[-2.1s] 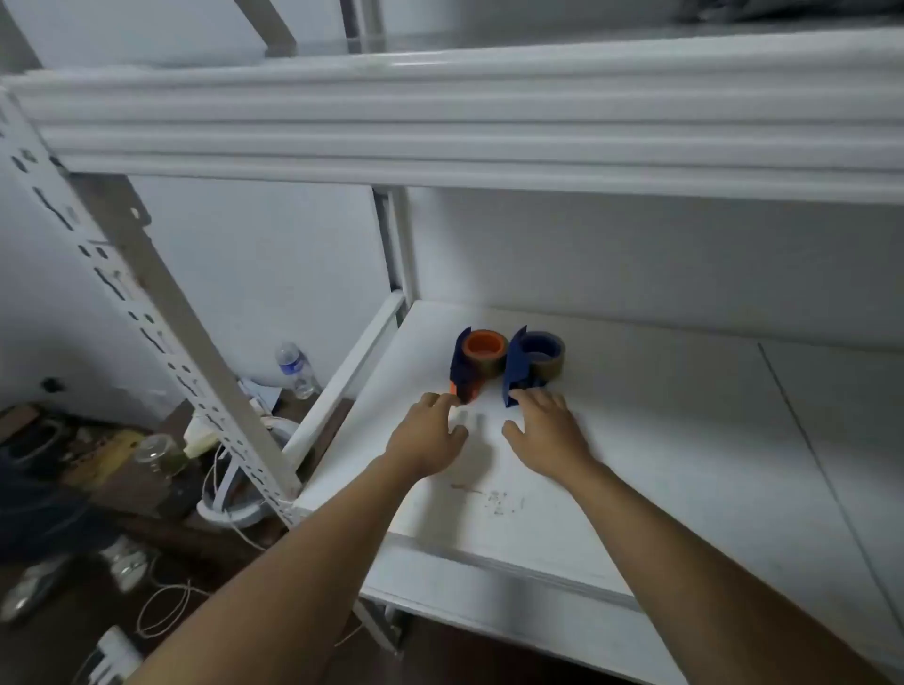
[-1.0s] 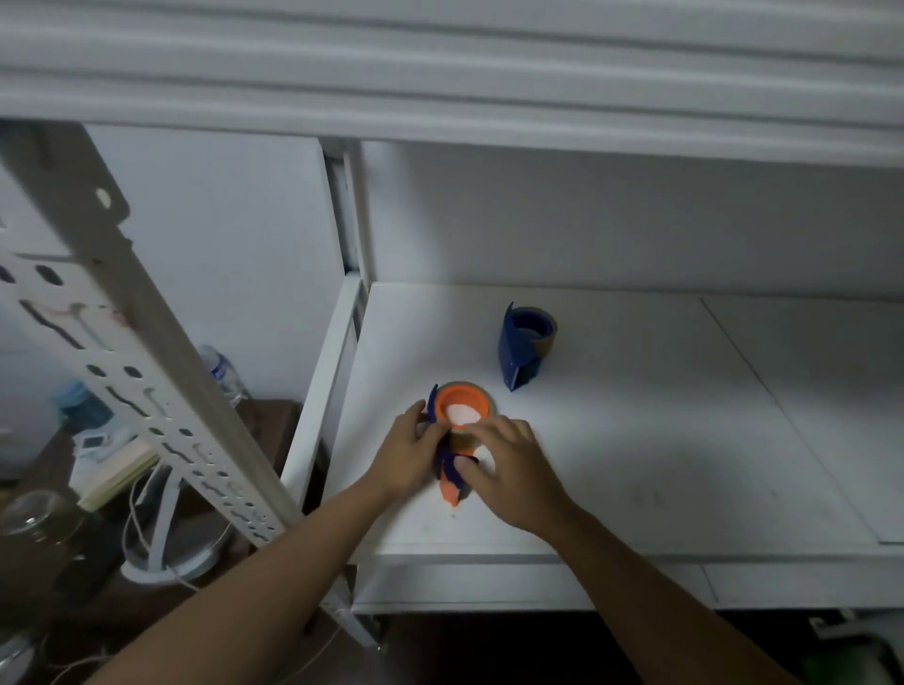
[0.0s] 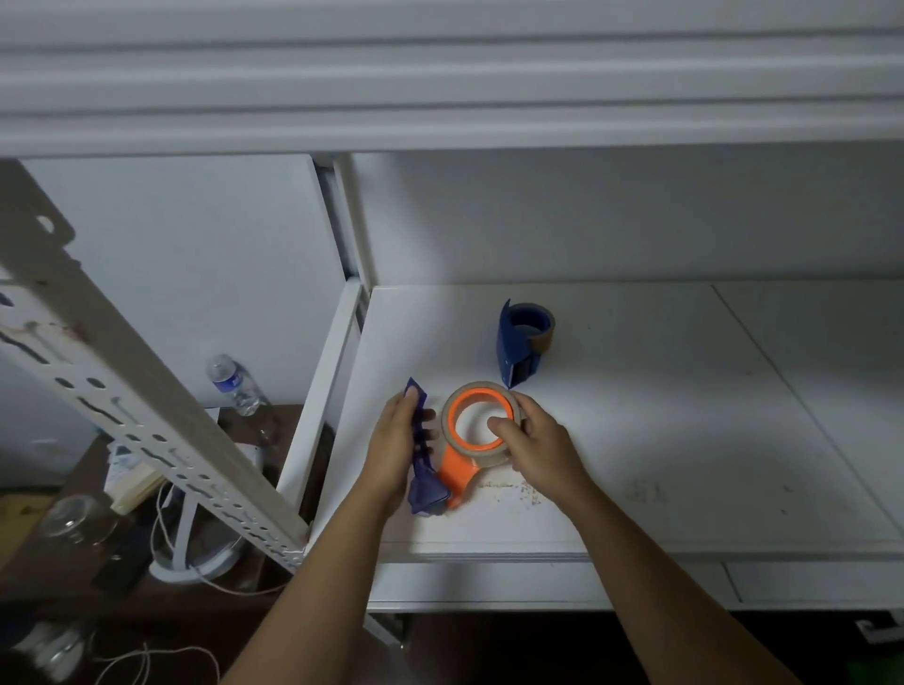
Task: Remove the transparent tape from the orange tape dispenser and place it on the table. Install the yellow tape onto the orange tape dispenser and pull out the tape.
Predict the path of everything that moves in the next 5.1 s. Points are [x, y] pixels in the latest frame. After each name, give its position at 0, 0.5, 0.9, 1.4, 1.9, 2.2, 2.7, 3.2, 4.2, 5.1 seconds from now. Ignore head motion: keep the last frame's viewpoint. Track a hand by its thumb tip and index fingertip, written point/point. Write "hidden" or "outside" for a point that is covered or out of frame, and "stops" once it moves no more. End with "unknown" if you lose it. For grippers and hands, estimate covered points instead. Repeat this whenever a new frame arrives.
orange and blue tape dispenser: [456, 453] [482, 448] [470, 455] [395, 435] [391, 418] [391, 418] [423, 441] [542, 458] outside outside
brownish transparent tape roll: [480, 421] [510, 411] [498, 421] [493, 402] [439, 365] [433, 344] [425, 329] stops
left hand: [419, 392]/[434, 404] [439, 377]/[434, 365] [441, 377]/[441, 364] [342, 385]/[339, 390] [325, 387]/[334, 391] [326, 383]/[335, 389] [378, 377]/[388, 378] [502, 371]/[509, 367] outside outside
right hand: [494, 419]/[491, 395] [525, 411]/[530, 389] [480, 465]/[510, 367] [467, 434]/[509, 374] [430, 392]/[460, 351] [441, 390]/[440, 357] [441, 384]/[432, 386] [592, 404]/[584, 391] outside outside

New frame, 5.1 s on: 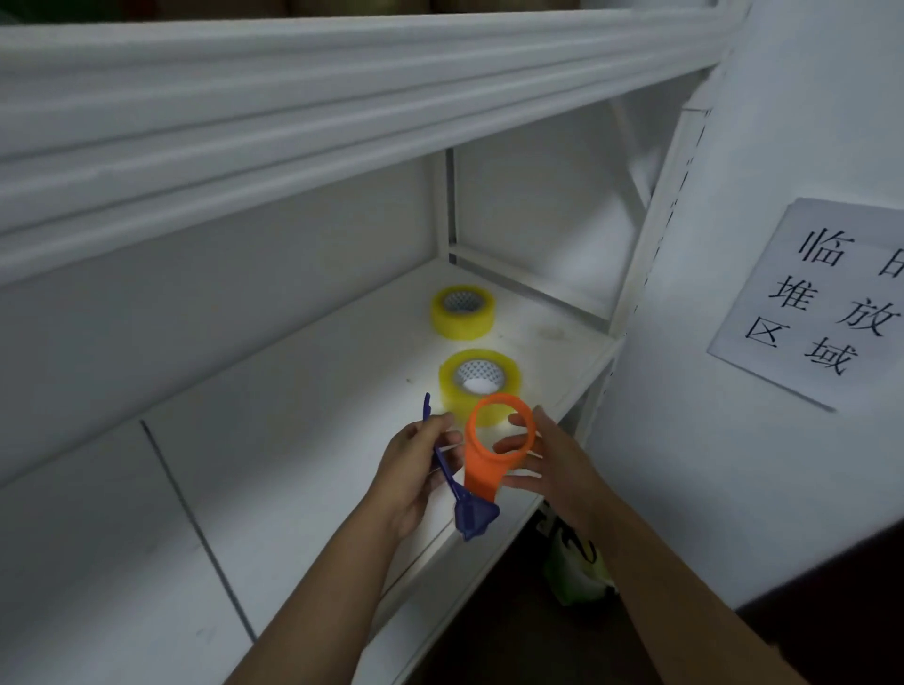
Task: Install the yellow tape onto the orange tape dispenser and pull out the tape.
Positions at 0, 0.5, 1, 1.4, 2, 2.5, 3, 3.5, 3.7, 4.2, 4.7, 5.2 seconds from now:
orange and blue tape dispenser: [482, 465] [518, 367] [471, 383] [481, 385] [521, 370] [527, 369] [433, 463] [249, 649] [199, 660] outside outside outside
yellow tape roll: [479, 384] [479, 384] [475, 396] [471, 399] [499, 345] [492, 365] [423, 410] [280, 523] [241, 538] outside outside outside
left hand: [452, 418]/[455, 426] [481, 340]/[499, 343] [437, 365]/[438, 382] [451, 360]/[448, 383] [490, 329]/[490, 342] [500, 325]/[484, 344] [381, 444]/[392, 453] [147, 657]/[188, 652] [91, 672]/[135, 666] outside outside unknown
right hand: [529, 412]/[504, 425] [545, 351]/[540, 360] [488, 364]/[480, 350] [485, 373]/[482, 370] [505, 320]/[501, 308] [506, 327]/[486, 335] [437, 377]/[436, 377] [292, 486]/[288, 487] [254, 499]/[254, 502] outside outside outside

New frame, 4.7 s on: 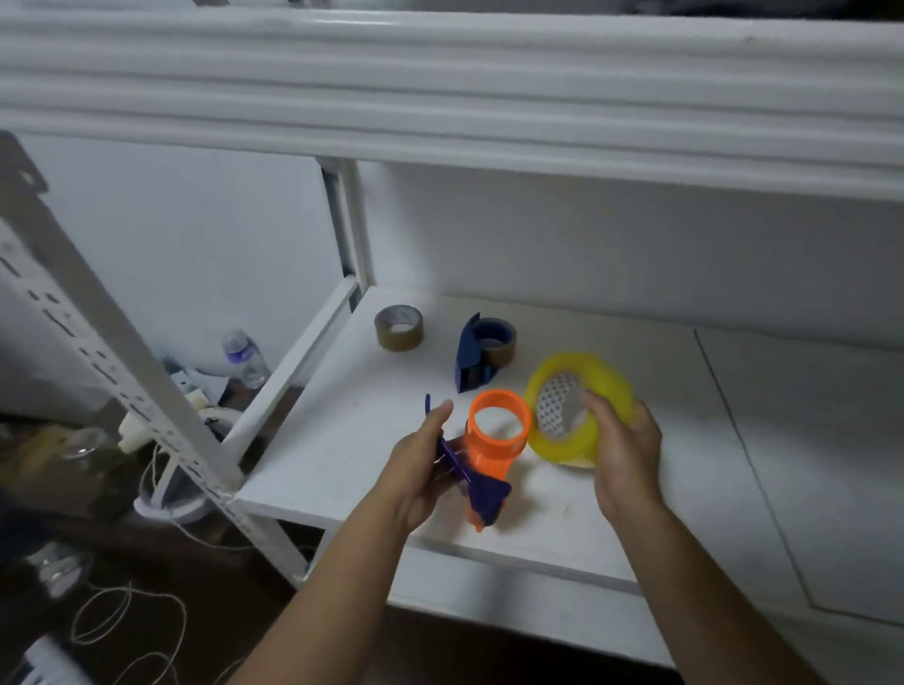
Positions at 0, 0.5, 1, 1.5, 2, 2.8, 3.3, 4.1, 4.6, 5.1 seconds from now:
orange and blue tape dispenser: [487, 455] [417, 428] [342, 422] [341, 431] [377, 444] [377, 428] [375, 430] [372, 410] [363, 396] [357, 395]
yellow tape roll: [578, 410] [494, 376] [371, 367] [374, 390] [407, 401] [407, 385] [404, 386] [394, 365] [378, 351] [375, 351]
left hand: [456, 407]/[460, 433] [391, 382]/[392, 407] [319, 370]/[345, 395] [317, 372]/[353, 401] [359, 386]/[377, 409] [362, 380]/[379, 390] [363, 373]/[379, 387] [355, 366]/[368, 373] [346, 365]/[356, 368] [336, 362]/[358, 367]
right hand: [585, 390]/[596, 387] [489, 369]/[512, 346] [395, 350]/[408, 349] [416, 371]/[406, 391] [451, 383]/[436, 405] [443, 376]/[446, 389] [432, 380]/[455, 380] [416, 369]/[433, 363] [404, 378]/[418, 370] [430, 363]/[429, 363]

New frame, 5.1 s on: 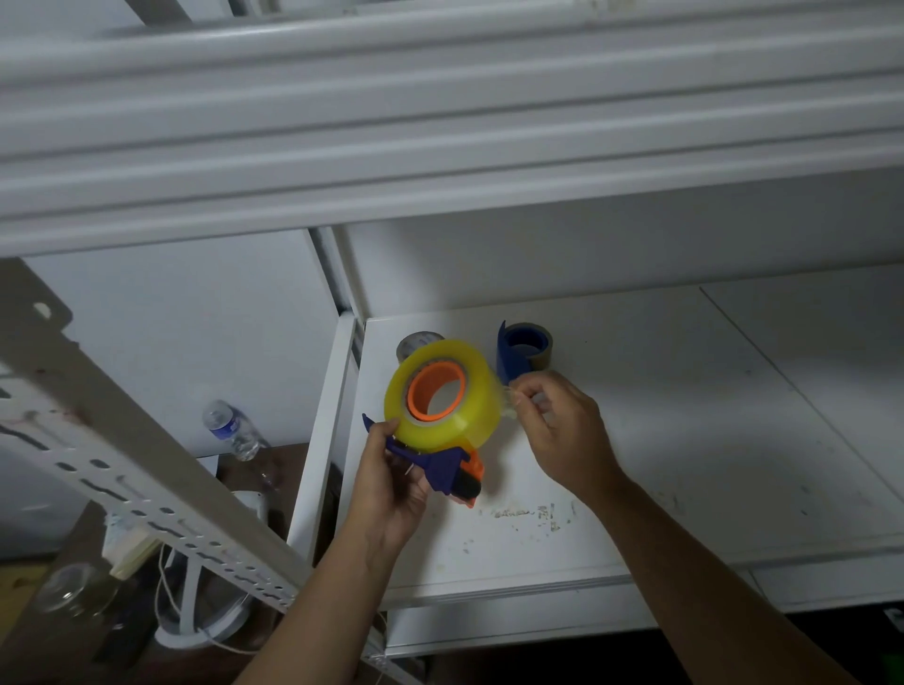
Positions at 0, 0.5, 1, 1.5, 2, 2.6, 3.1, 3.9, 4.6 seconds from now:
orange and blue tape dispenser: [436, 449] [434, 440] [436, 428] [440, 421] [446, 423] [450, 446] [434, 407] [430, 406] [425, 405]
yellow tape roll: [442, 395] [442, 383] [434, 377] [439, 363] [436, 371] [441, 394] [418, 339] [418, 346] [413, 338]
left hand: [409, 420]/[422, 416] [399, 403]/[424, 400] [405, 405]/[423, 406] [406, 393]/[426, 392] [423, 403]/[429, 402] [427, 427]/[439, 422] [404, 381]/[419, 364] [393, 384]/[410, 375] [390, 379]/[409, 365]
right hand: [521, 395]/[517, 395] [503, 402]/[500, 402] [483, 421]/[478, 428] [493, 417]/[484, 420] [502, 415]/[494, 419] [497, 426]/[492, 430] [495, 396]/[492, 405] [476, 428]/[493, 373] [482, 401]/[485, 394]

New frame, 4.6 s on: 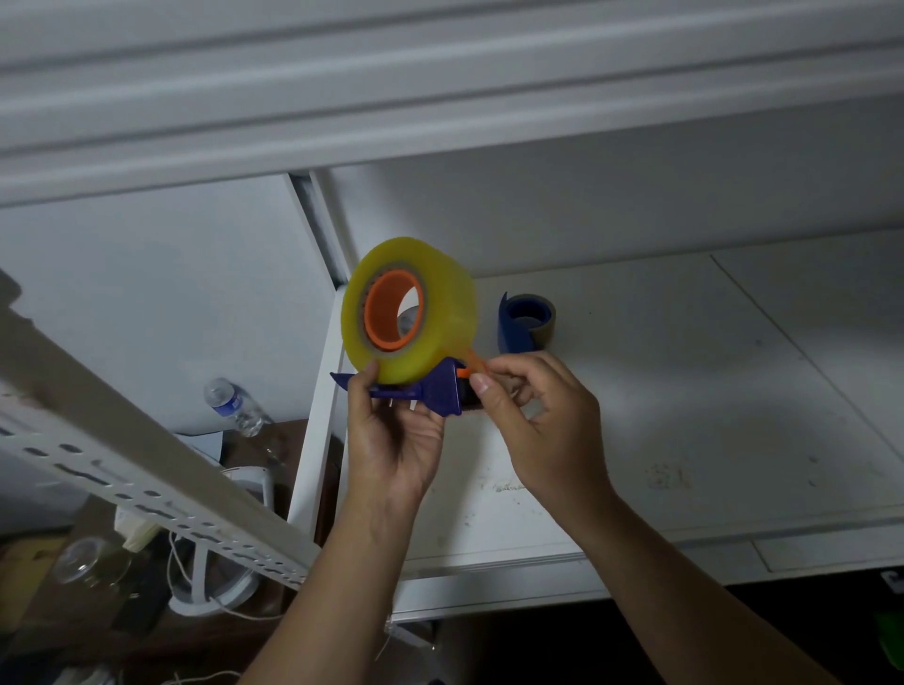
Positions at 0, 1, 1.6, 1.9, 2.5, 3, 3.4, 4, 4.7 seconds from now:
yellow tape roll: [408, 311] [421, 309] [415, 304] [410, 296] [412, 292] [416, 297] [419, 303] [429, 301] [433, 301]
left hand: [384, 354]/[406, 339] [390, 356]/[408, 335] [388, 350]/[407, 335] [382, 344]/[404, 329] [380, 344]/[405, 328] [386, 346]/[409, 323] [391, 351]/[415, 332] [398, 349]/[425, 331] [403, 353]/[429, 332]
right hand: [480, 376]/[483, 368] [515, 340]/[505, 345] [507, 352]/[501, 351] [477, 381]/[479, 351] [510, 376]/[495, 377] [530, 395]/[493, 392] [490, 418]/[495, 362] [515, 388]/[475, 360] [508, 369]/[496, 361]

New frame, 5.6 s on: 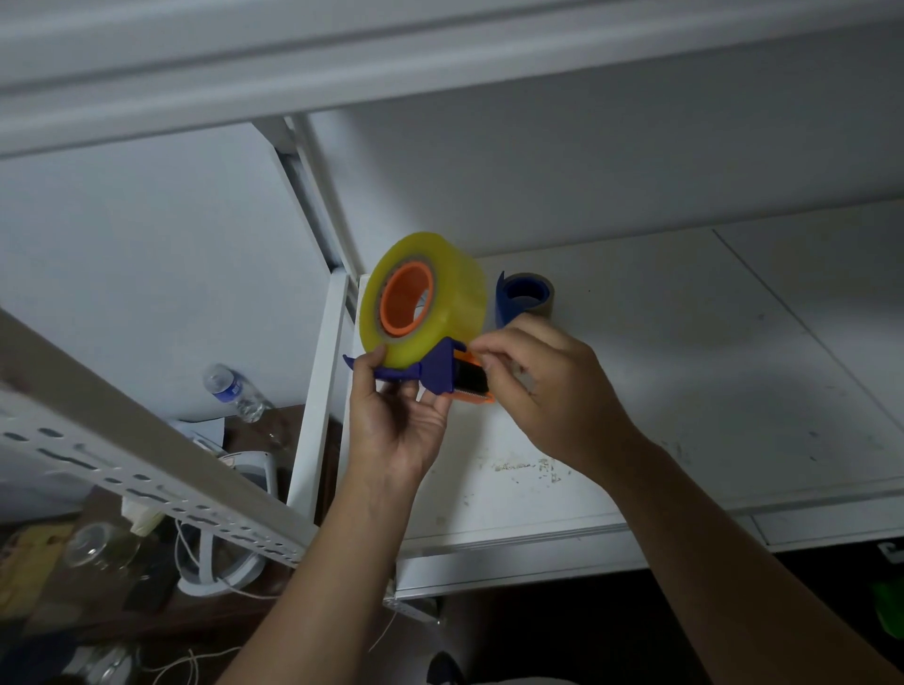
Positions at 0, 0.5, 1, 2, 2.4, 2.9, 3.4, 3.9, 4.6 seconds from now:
orange and blue tape dispenser: [428, 363] [426, 362] [425, 364] [428, 369] [435, 370] [408, 368] [400, 376] [399, 365] [382, 352]
yellow tape roll: [422, 299] [420, 290] [412, 293] [420, 296] [434, 303] [401, 300] [391, 288] [391, 273] [365, 281]
left hand: [395, 342]/[419, 332] [391, 337]/[417, 326] [385, 336]/[406, 324] [393, 348]/[420, 337] [390, 346]/[430, 336] [366, 337]/[416, 324] [346, 322]/[404, 304] [352, 312]/[413, 301] [339, 320]/[403, 297]
right hand: [493, 348]/[480, 342] [487, 353]/[466, 347] [494, 354]/[479, 354] [506, 348]/[488, 338] [501, 355]/[490, 343] [464, 388]/[458, 372] [470, 390]/[448, 365] [452, 388]/[436, 364] [461, 403]/[441, 384]

